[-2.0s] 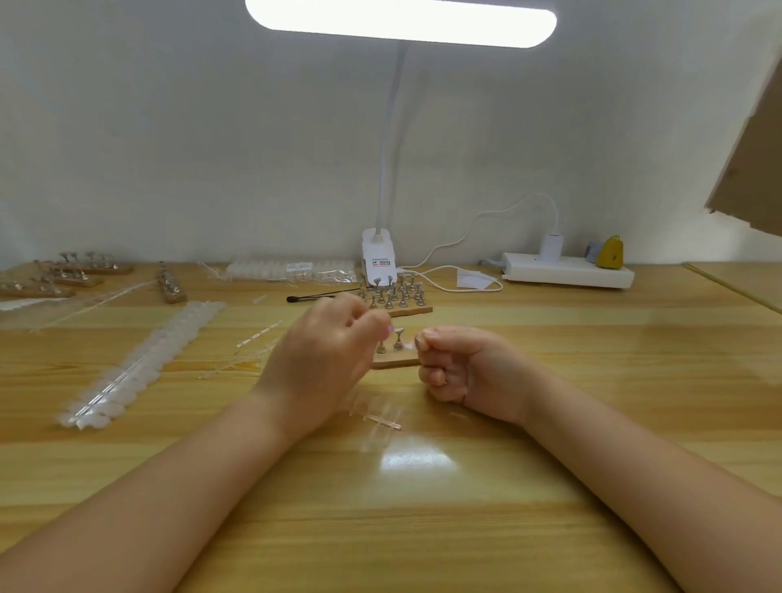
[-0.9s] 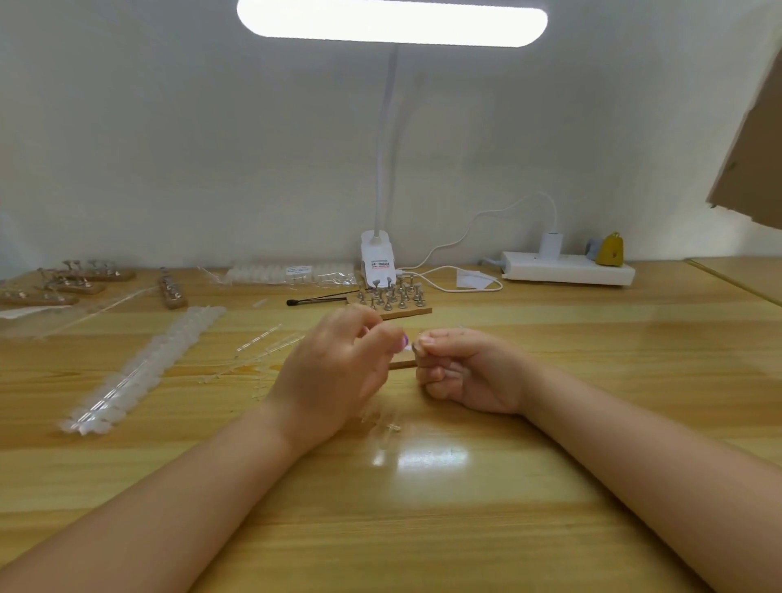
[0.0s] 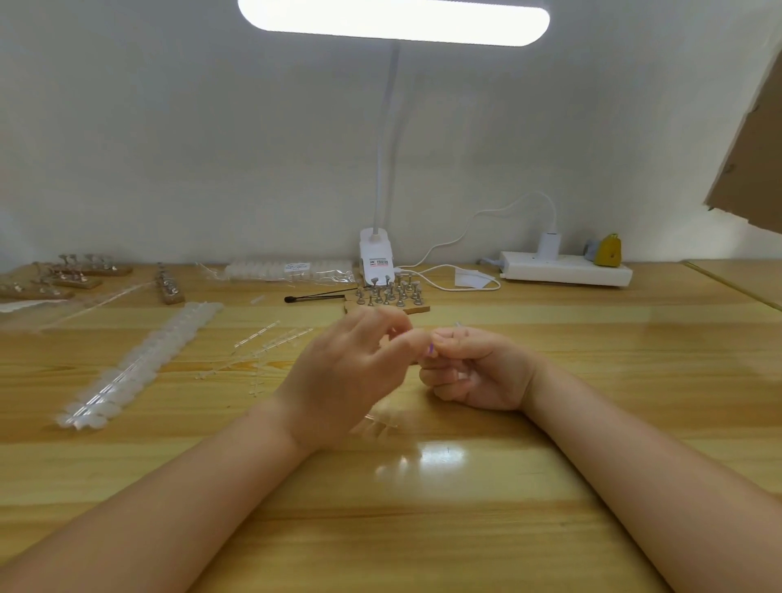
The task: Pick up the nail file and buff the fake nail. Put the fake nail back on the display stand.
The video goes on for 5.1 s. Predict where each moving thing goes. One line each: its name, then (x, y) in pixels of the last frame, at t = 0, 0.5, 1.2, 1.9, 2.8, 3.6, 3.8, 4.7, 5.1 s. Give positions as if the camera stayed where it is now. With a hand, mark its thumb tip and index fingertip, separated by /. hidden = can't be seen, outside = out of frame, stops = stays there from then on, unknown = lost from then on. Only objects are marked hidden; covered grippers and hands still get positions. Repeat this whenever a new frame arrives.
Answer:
pink and purple nail buffer: (429, 350) (437, 356) (414, 338) (427, 344) (444, 374) (417, 347) (425, 355) (405, 342) (436, 368)
left hand: (401, 352)/(426, 338) (410, 355)/(433, 342) (398, 344)/(405, 323) (413, 340)/(421, 325) (424, 361)/(436, 354) (396, 350)/(414, 334) (396, 350)/(416, 341) (392, 341)/(403, 330) (410, 355)/(423, 344)
right hand: (427, 351)/(422, 356) (429, 355)/(431, 366) (420, 333)/(423, 340) (413, 340)/(422, 346) (414, 352)/(424, 364) (407, 335)/(416, 348) (410, 333)/(414, 347) (407, 335)/(418, 354) (407, 341)/(419, 359)

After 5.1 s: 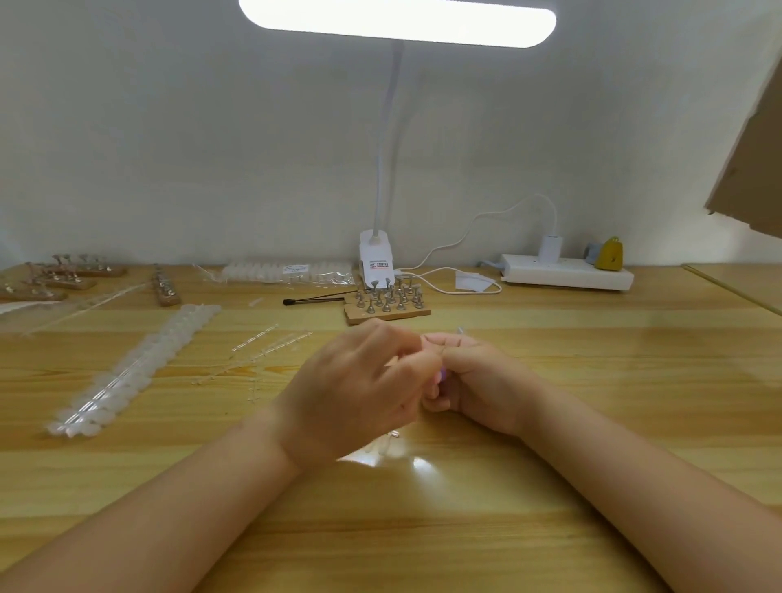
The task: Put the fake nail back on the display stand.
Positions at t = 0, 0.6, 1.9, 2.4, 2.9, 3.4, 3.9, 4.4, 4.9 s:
pink and purple nail buffer: (439, 375) (348, 346) hidden hidden hidden hidden hidden hidden hidden
clear fake nail: (414, 338) (413, 327) hidden hidden (396, 343) (396, 341) (402, 345) (399, 352) (428, 337)
metal nail holder peg: hidden hidden (424, 346) (425, 348) (403, 351) (401, 351) (404, 355) (403, 361) (428, 348)
left hand: (412, 362)/(426, 351) (406, 334)/(405, 311) (370, 335)/(361, 324) (376, 337)/(365, 328) (404, 348)/(398, 333) (400, 349)/(397, 338) (404, 354)/(407, 335) (401, 358)/(399, 367) (376, 335)/(383, 359)
right hand: (409, 346)/(422, 366) (412, 329)/(413, 352) (426, 343)/(422, 351) (426, 335)/(423, 344) (404, 350)/(395, 347) (403, 353)/(394, 349) (409, 356)/(403, 358) (408, 362)/(400, 361) (426, 343)/(421, 344)

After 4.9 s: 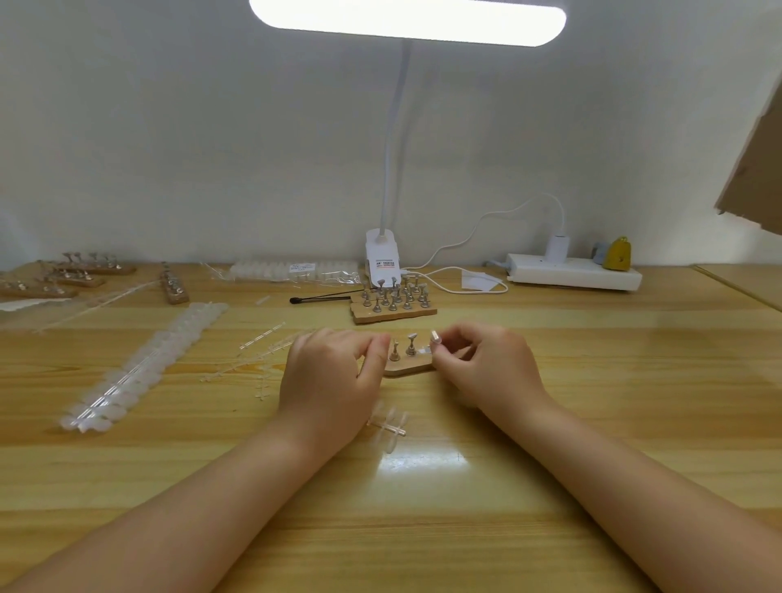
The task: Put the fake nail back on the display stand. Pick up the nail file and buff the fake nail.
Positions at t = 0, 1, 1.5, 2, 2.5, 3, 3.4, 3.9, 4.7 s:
clear fake nail: hidden hidden hidden hidden hidden hidden (401, 348) (357, 329) (402, 339)
small clear strip of nail tips: (387, 428) (379, 428) (389, 369) (395, 324) (389, 337) (397, 326) (405, 319) (366, 423) (373, 427)
left hand: (384, 334)/(390, 358) (386, 432)/(375, 384) (384, 337)/(370, 323) (392, 336)/(386, 349) (387, 337)/(384, 351) (397, 341)/(397, 348) (401, 341)/(402, 350) (348, 329)/(357, 324) (397, 335)/(403, 334)
right hand: (433, 343)/(428, 344) (409, 363)/(422, 386) (387, 361)/(396, 371) (403, 344)/(405, 358) (403, 360)/(410, 373) (405, 341)/(402, 348) (415, 339)/(413, 356) (379, 416)/(396, 406) (404, 341)/(400, 350)

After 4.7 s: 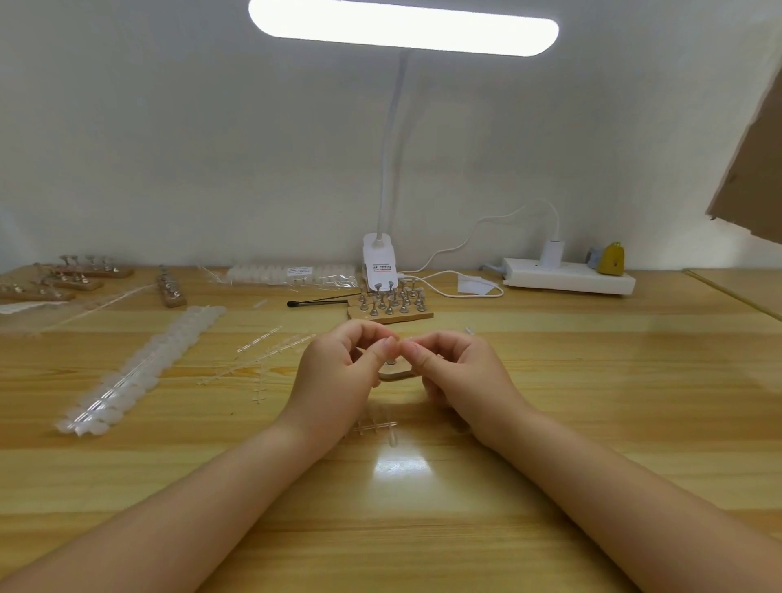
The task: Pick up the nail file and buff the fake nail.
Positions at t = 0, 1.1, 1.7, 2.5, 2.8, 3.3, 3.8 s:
pink and purple nail buffer: hidden (360, 368) (408, 413) (405, 389) (392, 340) (407, 348) (396, 336)
clear fake nail: (398, 342) (408, 340) (409, 338) (433, 322) (418, 332) (416, 338) (413, 344)
left hand: (393, 338)/(399, 337) (371, 356)/(362, 362) (399, 349)/(373, 354) (422, 397)/(423, 368) (405, 351)/(396, 327) (403, 356)/(407, 336) (394, 343)/(402, 323)
right hand: (400, 345)/(396, 353) (405, 345)/(404, 349) (410, 338)/(411, 350) (426, 325)/(426, 334) (414, 333)/(412, 346) (410, 343)/(409, 358) (413, 341)/(415, 358)

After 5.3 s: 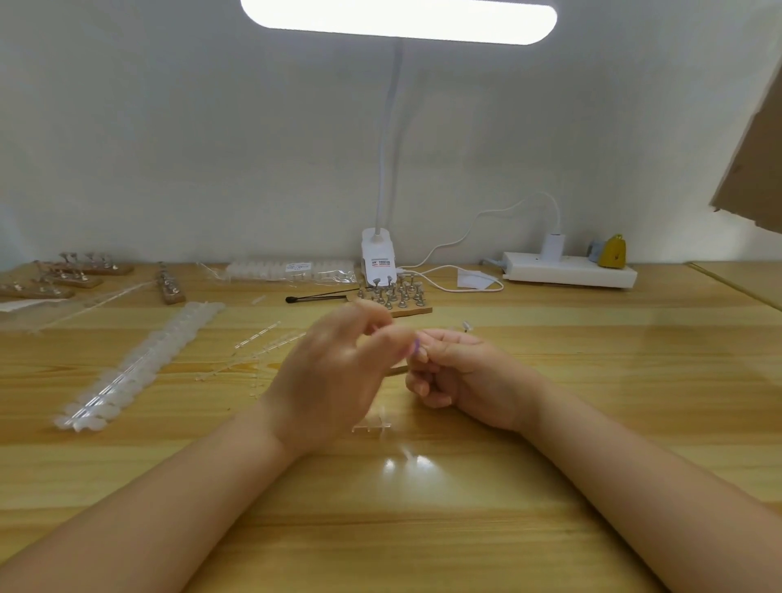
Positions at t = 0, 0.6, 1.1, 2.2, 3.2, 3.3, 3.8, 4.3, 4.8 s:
pink and purple nail buffer: (411, 348) (432, 367) (388, 335) (427, 359) (385, 344) (389, 346) (396, 339) (412, 350) (390, 335)
left hand: (395, 347)/(412, 333) (412, 361)/(431, 345) (388, 339)/(394, 320) (413, 365)/(429, 353) (393, 350)/(388, 333) (400, 351)/(392, 332) (410, 344)/(405, 325) (410, 350)/(416, 329) (391, 339)/(395, 320)
right hand: (409, 343)/(412, 361) (409, 349)/(402, 361) (405, 338)/(412, 360) (403, 334)/(400, 354) (415, 324)/(408, 340) (416, 321)/(408, 337) (404, 342)/(391, 346) (399, 351)/(400, 359) (411, 346)/(408, 359)

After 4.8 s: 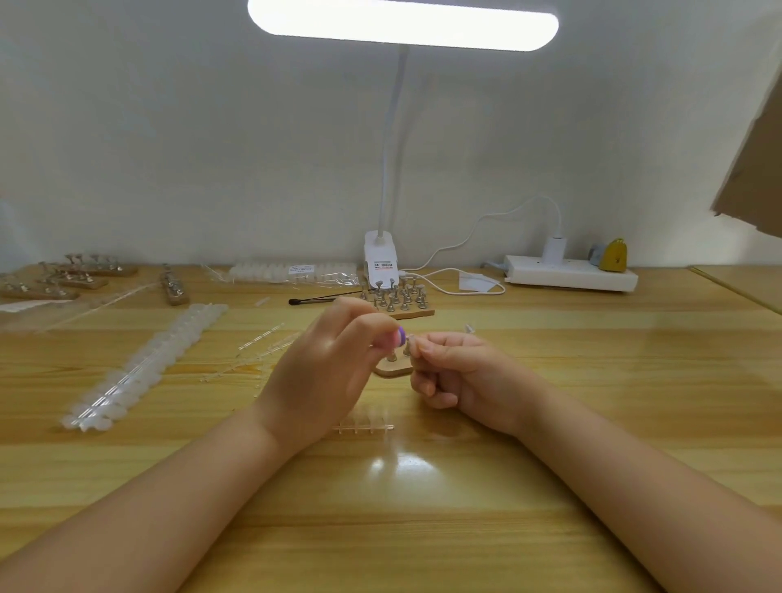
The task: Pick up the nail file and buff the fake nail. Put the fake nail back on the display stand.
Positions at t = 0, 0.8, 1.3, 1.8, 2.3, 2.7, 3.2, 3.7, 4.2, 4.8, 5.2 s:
pink and purple nail buffer: (393, 337) (400, 339) (409, 336) (388, 327) (398, 338) (387, 332) (401, 340) (405, 344) (368, 332) hidden hidden
clear fake nail: (412, 344) (415, 344) (418, 352) (411, 343) (410, 348) (409, 344) (414, 349) (416, 353) (408, 349) (399, 353) hidden
left hand: (395, 341)/(399, 323) (409, 359)/(413, 339) (408, 346)/(411, 318) (384, 339)/(395, 309) (387, 352)/(411, 319) (381, 337)/(396, 305) (395, 350)/(407, 323) (403, 349)/(406, 330) (365, 338)/(369, 327) (405, 368)/(401, 346) (386, 359)/(385, 358)
right hand: (414, 349)/(411, 361) (416, 348)/(411, 358) (412, 349)/(409, 359) (414, 350)/(407, 358) (410, 352)/(405, 358) (413, 348)/(406, 355) (410, 350)/(404, 356) (410, 354)/(407, 362) (406, 351)/(406, 358) (398, 357)/(401, 364) (443, 336)/(431, 342)

